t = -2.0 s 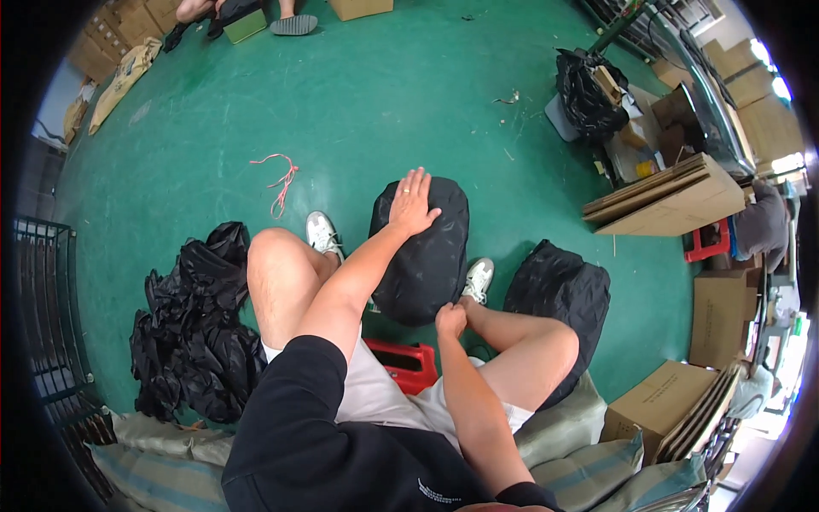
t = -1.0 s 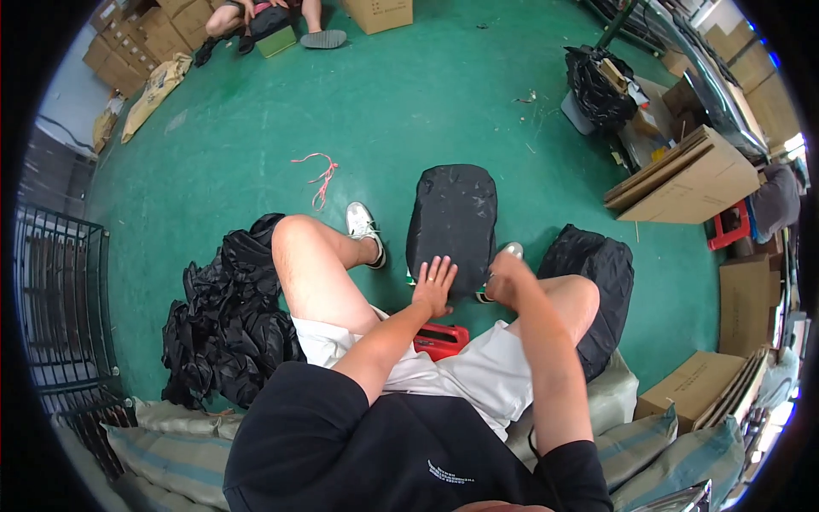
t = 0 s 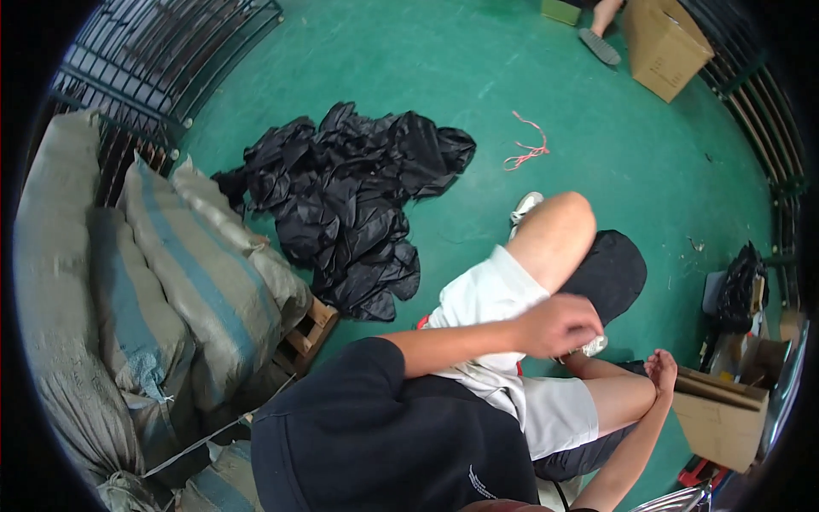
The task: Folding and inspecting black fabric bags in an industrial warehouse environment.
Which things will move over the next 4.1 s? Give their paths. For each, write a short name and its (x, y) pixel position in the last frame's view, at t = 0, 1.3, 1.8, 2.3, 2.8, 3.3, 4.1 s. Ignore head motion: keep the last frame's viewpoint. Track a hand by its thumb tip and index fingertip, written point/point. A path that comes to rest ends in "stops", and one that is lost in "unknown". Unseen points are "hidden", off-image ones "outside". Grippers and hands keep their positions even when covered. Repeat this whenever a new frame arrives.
black fabric bag: hidden (354, 239) (447, 117) (650, 309) (634, 326) (608, 328) (594, 281)
left hand: (591, 339)/(596, 331) (337, 216)/(342, 224) (423, 107)/(431, 108) (621, 326)/(602, 318) (621, 304)/(615, 324) (601, 304)/(605, 308) (605, 263)/(605, 269)
right hand: (662, 350)/(656, 352) (637, 350)/(636, 354) (629, 339)/(627, 340) (650, 315)/(650, 297) (649, 309)/(643, 303) (631, 313)/(621, 309) (659, 378)/(653, 373)

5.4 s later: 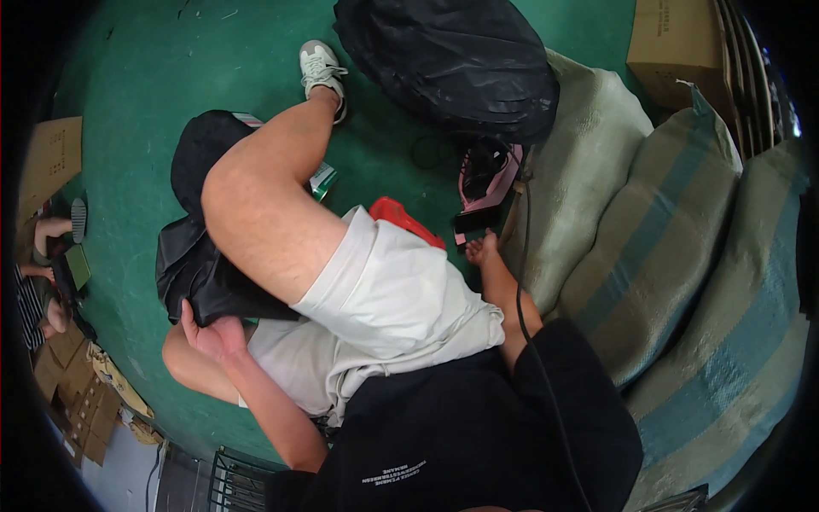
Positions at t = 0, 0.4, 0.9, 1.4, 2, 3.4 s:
black fabric bag: (205, 275) (197, 295) (198, 305) (196, 306) (196, 306) (132, 285)
left hand: (183, 303)/(193, 276) (186, 306)/(193, 287) (190, 306)/(196, 290) (191, 304)/(196, 286) (191, 303)/(198, 283) (122, 279)/(121, 263)
right hand: (486, 227)/(476, 237) (483, 205)/(466, 219) (477, 209)/(472, 226) (483, 208)/(471, 222) (479, 209)/(473, 221) (117, 162)/(122, 150)

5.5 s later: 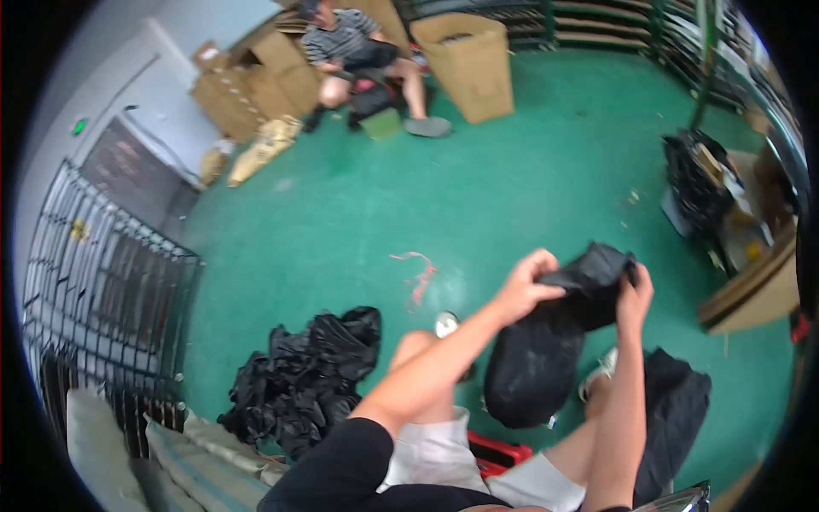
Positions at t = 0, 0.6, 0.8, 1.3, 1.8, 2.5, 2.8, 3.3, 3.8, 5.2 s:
black fabric bag: (592, 284) (594, 295) (587, 291) (588, 289) (570, 286) (563, 268) (553, 266) (542, 259) (562, 264) (572, 261)
left hand: (554, 288)/(551, 271) (558, 298)/(564, 259) (537, 265)/(535, 246) (564, 284)/(554, 280) (543, 254)/(539, 260) (508, 258)/(496, 259) (527, 271)/(516, 271) (542, 262)/(529, 267) (527, 251)/(514, 260) (511, 250)/(501, 253)
right hand: (619, 271)/(620, 264) (636, 266)/(632, 267) (630, 276)/(638, 285) (619, 271)/(624, 278) (619, 264)/(614, 262) (616, 281)/(623, 285) (577, 292)/(594, 284) (545, 294)/(562, 277) (603, 281)/(611, 286) (624, 294)/(633, 297)

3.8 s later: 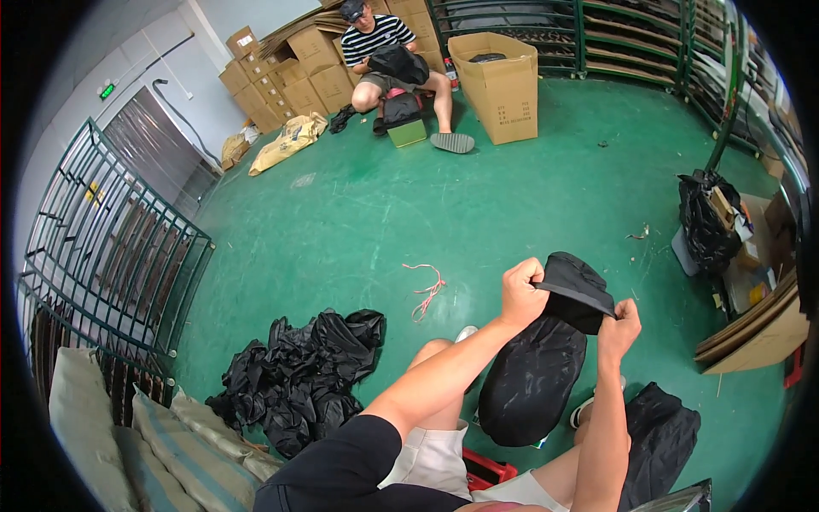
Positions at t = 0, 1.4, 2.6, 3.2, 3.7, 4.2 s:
black fabric bag: (575, 291) (584, 289) (574, 304) (582, 312) (592, 312) (582, 312)
left hand: (543, 275)/(530, 281) (528, 272)/(519, 273) (514, 263)/(517, 243) (579, 297)/(579, 287) (581, 320)/(587, 284) (572, 292)/(576, 271)
right hand: (611, 311)/(619, 316) (631, 325)/(639, 329) (637, 323)/(648, 322) (611, 298)/(602, 298) (605, 300)/(592, 303) (592, 292)/(577, 296)

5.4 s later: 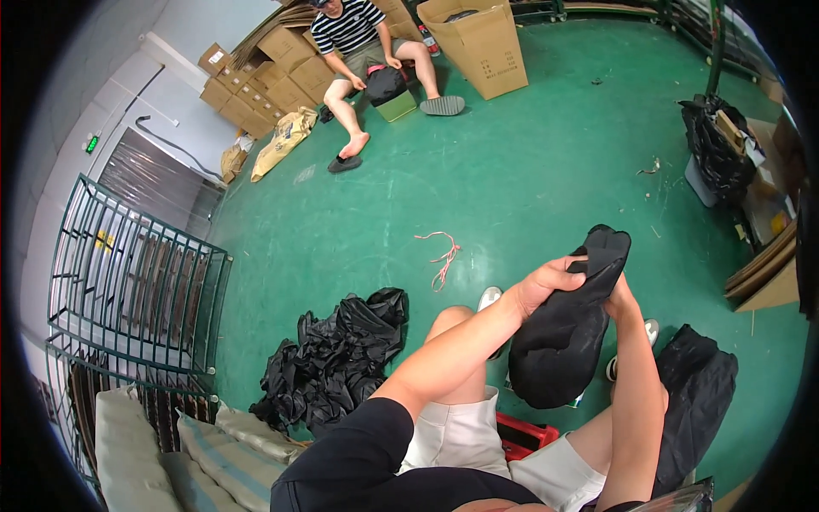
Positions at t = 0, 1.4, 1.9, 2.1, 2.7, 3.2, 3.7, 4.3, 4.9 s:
black fabric bag: (576, 307) (583, 284) (599, 290) (589, 288) (593, 266) (597, 226) (560, 328) (560, 335) (552, 329)
left hand: (581, 276)/(608, 263) (502, 213)/(523, 211) (556, 243)/(562, 243) (551, 240)/(562, 244) (541, 220)/(547, 222) (539, 184)/(550, 186) (523, 315)/(510, 318) (519, 339)/(505, 338) (509, 346)/(501, 351)
right hand: (600, 250)/(580, 255) (680, 259)/(633, 249) (667, 259)/(645, 243) (648, 267)/(631, 261) (645, 257)/(639, 252) (655, 221)/(649, 217) (596, 338)/(595, 341) (590, 368)/(590, 374) (587, 367)/(583, 373)

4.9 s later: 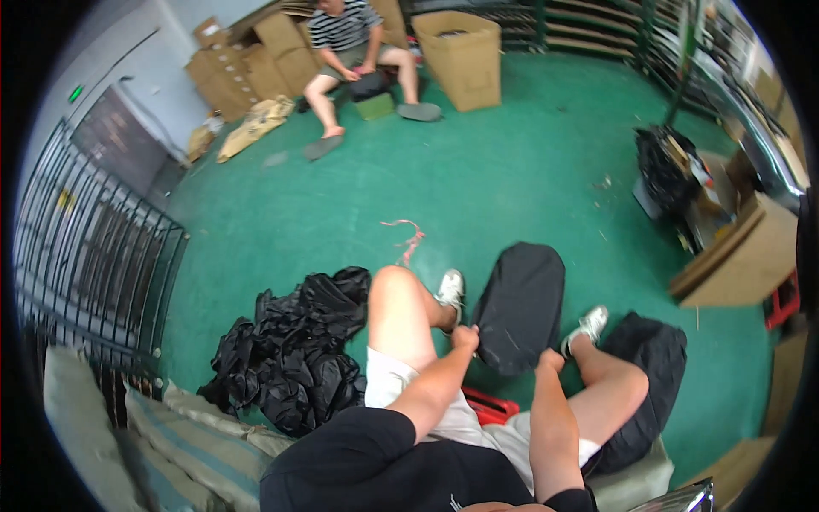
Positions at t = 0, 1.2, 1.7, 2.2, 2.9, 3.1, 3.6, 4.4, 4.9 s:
black fabric bag: (520, 307) (520, 290) stops
black fabric bag: hidden hidden (383, 408) (376, 406) (430, 209) (509, 212) (558, 248) (557, 234) (546, 245)
left hand: (477, 325)/(469, 331) (384, 267)/(392, 264) (388, 401)/(372, 398) (367, 388)/(369, 395) (412, 189)/(425, 184) (507, 179)/(520, 182) (548, 196)/(557, 211) (511, 185)/(522, 197) (518, 189)/(532, 204)
right hand: (548, 349)/(544, 356) (564, 491)/(555, 486) (662, 406)/(658, 419) (653, 392)/(653, 402) (563, 280)/(559, 270) (541, 249)/(570, 213) (588, 233)/(580, 226) (607, 240)/(598, 236) (587, 247)/(579, 246)

